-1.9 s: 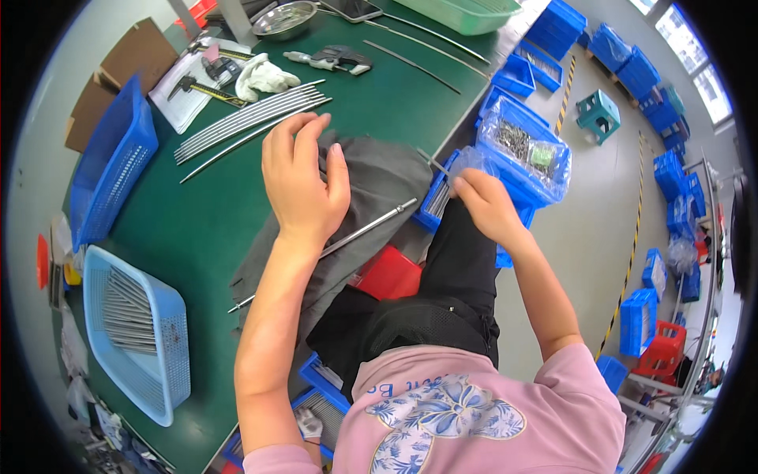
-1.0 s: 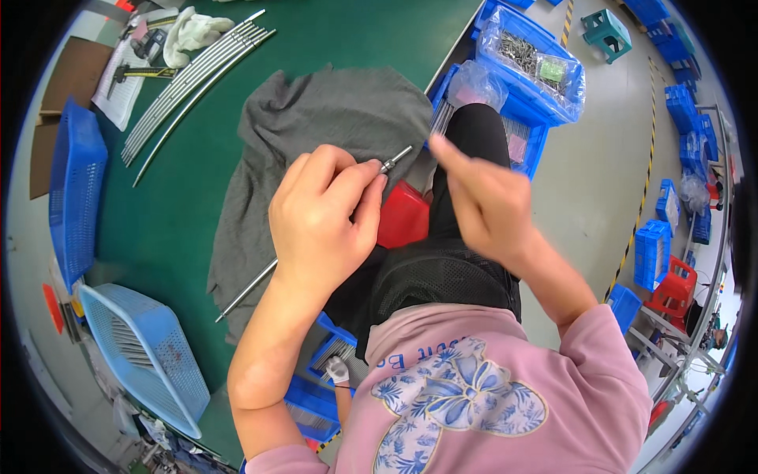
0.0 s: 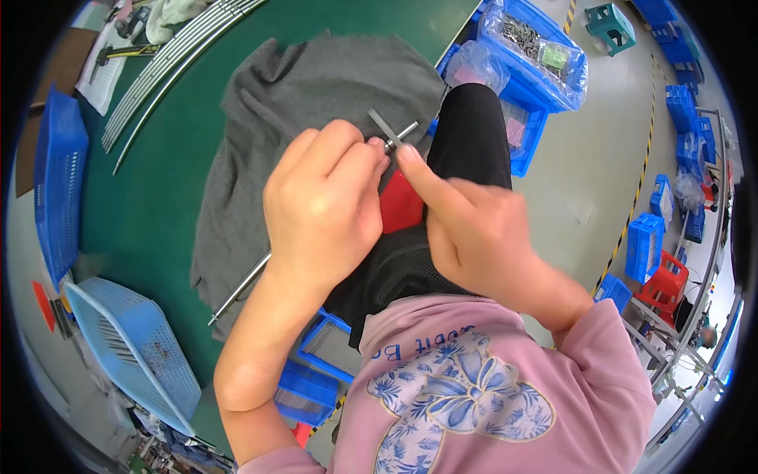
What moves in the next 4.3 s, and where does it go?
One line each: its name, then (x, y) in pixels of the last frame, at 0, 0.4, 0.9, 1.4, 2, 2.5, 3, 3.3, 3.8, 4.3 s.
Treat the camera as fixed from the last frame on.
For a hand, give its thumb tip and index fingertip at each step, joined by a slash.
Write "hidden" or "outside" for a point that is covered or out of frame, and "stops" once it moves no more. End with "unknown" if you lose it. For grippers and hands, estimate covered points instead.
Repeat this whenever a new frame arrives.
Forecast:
small flat metal file: (404, 150) (431, 180) (420, 175) (407, 166) (413, 174) (411, 179) (408, 174) (408, 176) (403, 172) (387, 157)
left hand: (375, 161)/(374, 157) (377, 164)/(376, 157) (377, 167)/(378, 164) (373, 166)/(374, 163) (375, 166)/(377, 161) (374, 167)/(375, 165) (372, 164)/(367, 169) (369, 162)/(368, 165) (369, 165)/(367, 170) (365, 161)/(363, 169)
right hand: (446, 205)/(403, 147) (465, 225)/(424, 175) (434, 218)/(408, 172) (422, 210)/(403, 166) (416, 201)/(401, 163) (418, 207)/(403, 170) (419, 200)/(402, 165) (421, 208)/(404, 172) (419, 200)/(401, 163) (413, 194)/(395, 155)

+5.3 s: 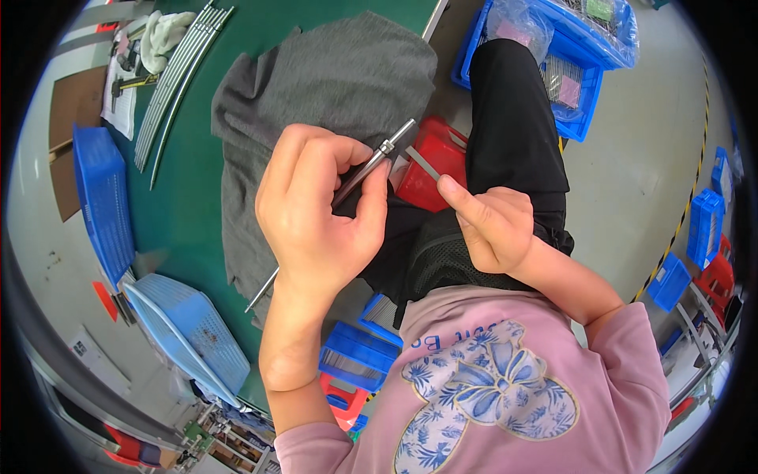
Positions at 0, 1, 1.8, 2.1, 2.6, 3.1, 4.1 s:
long steel rod with collar: (327, 210) (325, 212) (320, 212) (318, 239) (333, 220) (329, 219) (329, 230)
small flat metal file: (443, 181) (444, 181) (407, 144) (421, 153) (449, 141) (409, 107) (432, 148)
left hand: (371, 161)/(359, 160) (373, 168)/(362, 160) (378, 156)/(373, 149) (391, 166)/(385, 167) (412, 150)/(405, 153) (404, 148)/(397, 151) (403, 162)/(398, 169)
right hand: (462, 208)/(439, 180) (463, 210)/(443, 178) (446, 191)/(404, 142) (450, 189)/(413, 151) (460, 166)/(437, 136) (437, 147)/(402, 112) (456, 173)/(425, 142)

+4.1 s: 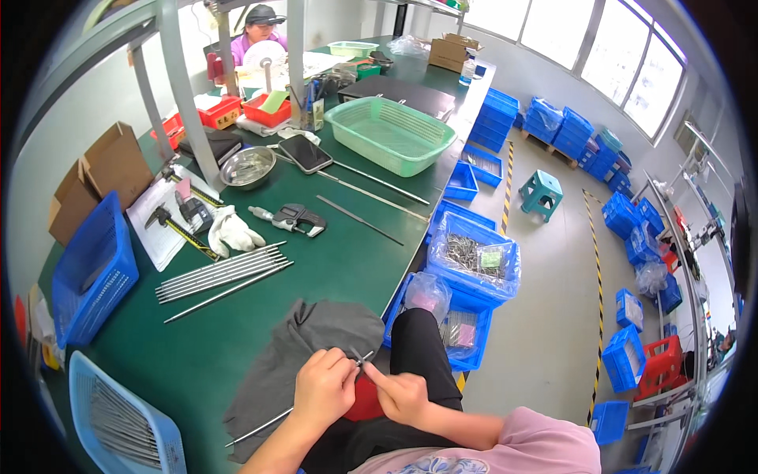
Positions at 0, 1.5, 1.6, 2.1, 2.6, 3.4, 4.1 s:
small flat metal file: (367, 367) (386, 363) (374, 343) (370, 355) (374, 370) (374, 368) (367, 349)
right hand: (380, 384)/(365, 362) (387, 375)/(375, 358) (376, 360)/(364, 344) (370, 373)/(358, 355) (374, 383)/(362, 364) (372, 379)/(361, 363) (365, 369)/(354, 352)

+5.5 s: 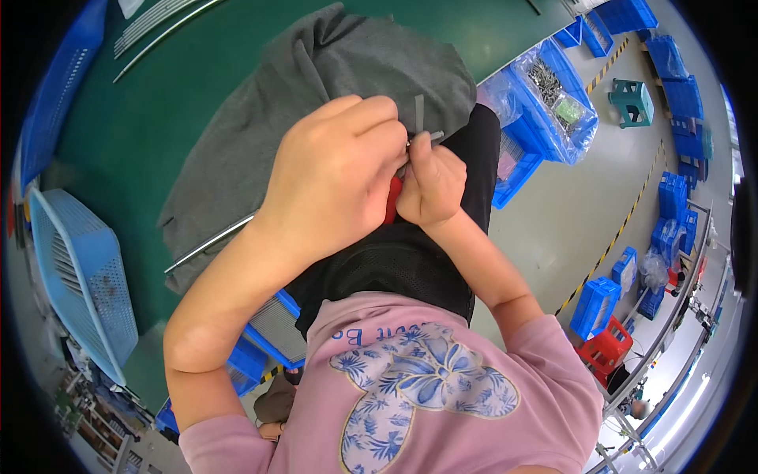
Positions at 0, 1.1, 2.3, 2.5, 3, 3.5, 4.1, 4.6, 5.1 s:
long steel rod with collar: (297, 193) (302, 185) (318, 177) (315, 179) (304, 181) (192, 93) (207, 60) (208, 99) (207, 100)
small flat metal file: (420, 135) (409, 134) (422, 183) (418, 182) (487, 157) outside outside stops
dark gray cloth: (308, 128) (308, 128) (308, 128) (308, 128) (308, 128) (308, 128) (308, 128) (306, 162) (318, 157)
left hand: (395, 151)/(382, 154) (383, 153)/(380, 150) (376, 155)/(381, 145) (377, 156)/(381, 150) (385, 153)/(384, 149) outside (305, 10)/(298, 1) (303, 47)/(296, 42) (306, 57)/(294, 53)
right hand: (402, 159)/(399, 130) (394, 166)/(391, 134) (411, 216)/(414, 179) (408, 217)/(409, 179) (456, 186)/(475, 146) (481, 21)/outside (374, 29)/(372, 3) (333, 36)/(327, 21) (324, 42)/(327, 31)

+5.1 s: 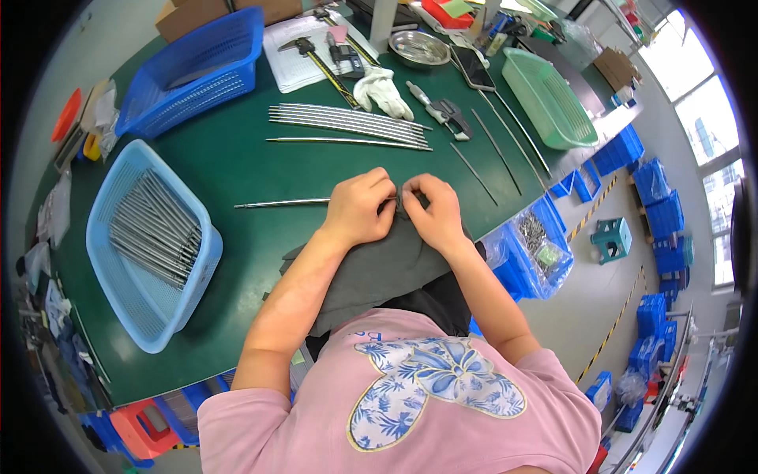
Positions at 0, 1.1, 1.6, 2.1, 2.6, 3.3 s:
right hand: (403, 196)/(406, 189) (414, 203)/(415, 195) (408, 205)/(407, 199) (407, 191)/(408, 191) (401, 203)/(408, 195) (394, 210)/(399, 200)

